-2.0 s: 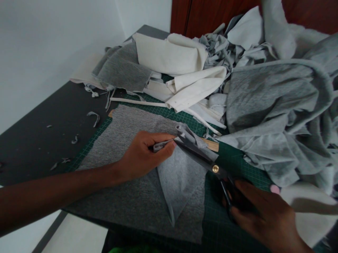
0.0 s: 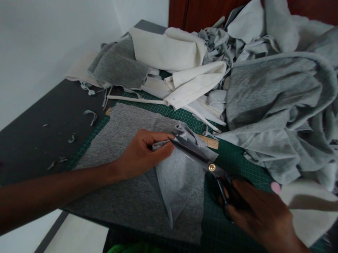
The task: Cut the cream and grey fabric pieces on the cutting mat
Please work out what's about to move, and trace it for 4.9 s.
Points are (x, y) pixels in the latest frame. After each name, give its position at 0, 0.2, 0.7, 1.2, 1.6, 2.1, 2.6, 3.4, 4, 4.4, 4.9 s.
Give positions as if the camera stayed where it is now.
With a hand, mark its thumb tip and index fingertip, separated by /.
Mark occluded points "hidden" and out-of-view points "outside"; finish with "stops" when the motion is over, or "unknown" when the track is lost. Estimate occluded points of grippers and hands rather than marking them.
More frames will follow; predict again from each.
black tailor's scissors with gold pivot: (212, 168) (213, 167) (212, 165) (213, 166) (212, 166) (212, 167) (223, 165) (215, 168) stops
left hand: (173, 144)/(176, 150) (174, 146)/(176, 152) (175, 145)/(174, 153) (174, 146)/(176, 153) (174, 144)/(170, 156) (175, 145)/(176, 153) (175, 143)/(177, 151) (180, 147)/(179, 150) (179, 150)/(180, 151) (178, 149)/(180, 152) (180, 150)/(181, 155)
right hand: (233, 194)/(227, 187) (233, 194)/(227, 185) (233, 191)/(228, 182) (233, 192)/(228, 186) (235, 196)/(230, 187) (237, 195)/(230, 189) (240, 190)/(237, 190) (236, 197)/(232, 194) (236, 197)/(232, 192) (237, 196)/(232, 191) (238, 198)/(234, 197)

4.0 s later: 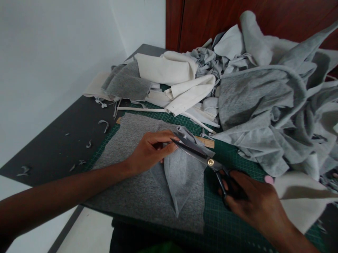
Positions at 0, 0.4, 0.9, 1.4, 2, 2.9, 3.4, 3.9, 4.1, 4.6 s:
right hand: (231, 186)/(227, 183) (232, 185)/(228, 182) (233, 187)/(230, 187) (232, 188)/(229, 190) (232, 189)/(231, 194) (233, 187)/(229, 186) (230, 187)/(229, 190) (231, 187)/(228, 192) stops

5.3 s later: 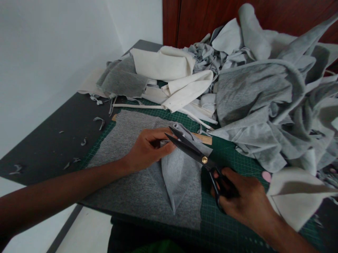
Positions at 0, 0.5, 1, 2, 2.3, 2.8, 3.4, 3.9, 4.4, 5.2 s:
black tailor's scissors with gold pivot: (204, 160) (204, 160) (214, 155) (205, 159) stops

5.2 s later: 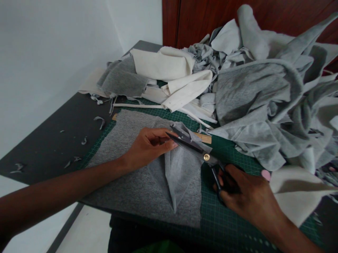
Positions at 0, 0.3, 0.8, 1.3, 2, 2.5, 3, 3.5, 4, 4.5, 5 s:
black tailor's scissors with gold pivot: (206, 157) (207, 158) (207, 157) (211, 156) (209, 158) (208, 158) (207, 157) (217, 156) (208, 157) stops
right hand: (226, 184)/(224, 183) (228, 185)/(225, 184) (229, 184)/(225, 184) (230, 183)/(228, 182) (229, 184)/(226, 183) (228, 185)/(225, 184) (229, 184)/(225, 183) (233, 181)/(232, 183) (230, 182)/(227, 183) stops

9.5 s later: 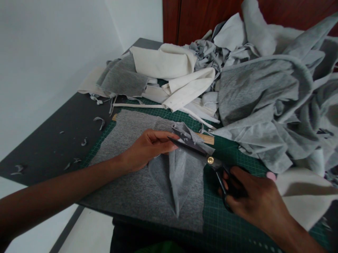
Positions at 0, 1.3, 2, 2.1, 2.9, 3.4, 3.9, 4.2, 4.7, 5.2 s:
black tailor's scissors with gold pivot: (210, 160) (209, 160) (216, 159) (212, 160) (209, 160) (221, 153) (210, 160) (210, 160) (222, 152) (212, 162)
right hand: (232, 188)/(229, 186) (232, 187)/(229, 186) (235, 183)/(234, 186) (234, 184)/(232, 186) (234, 186)/(230, 187) (237, 181)/(236, 184) (233, 189)/(229, 189) (233, 187)/(230, 187) (240, 180)/(238, 184) (232, 185)/(231, 189)

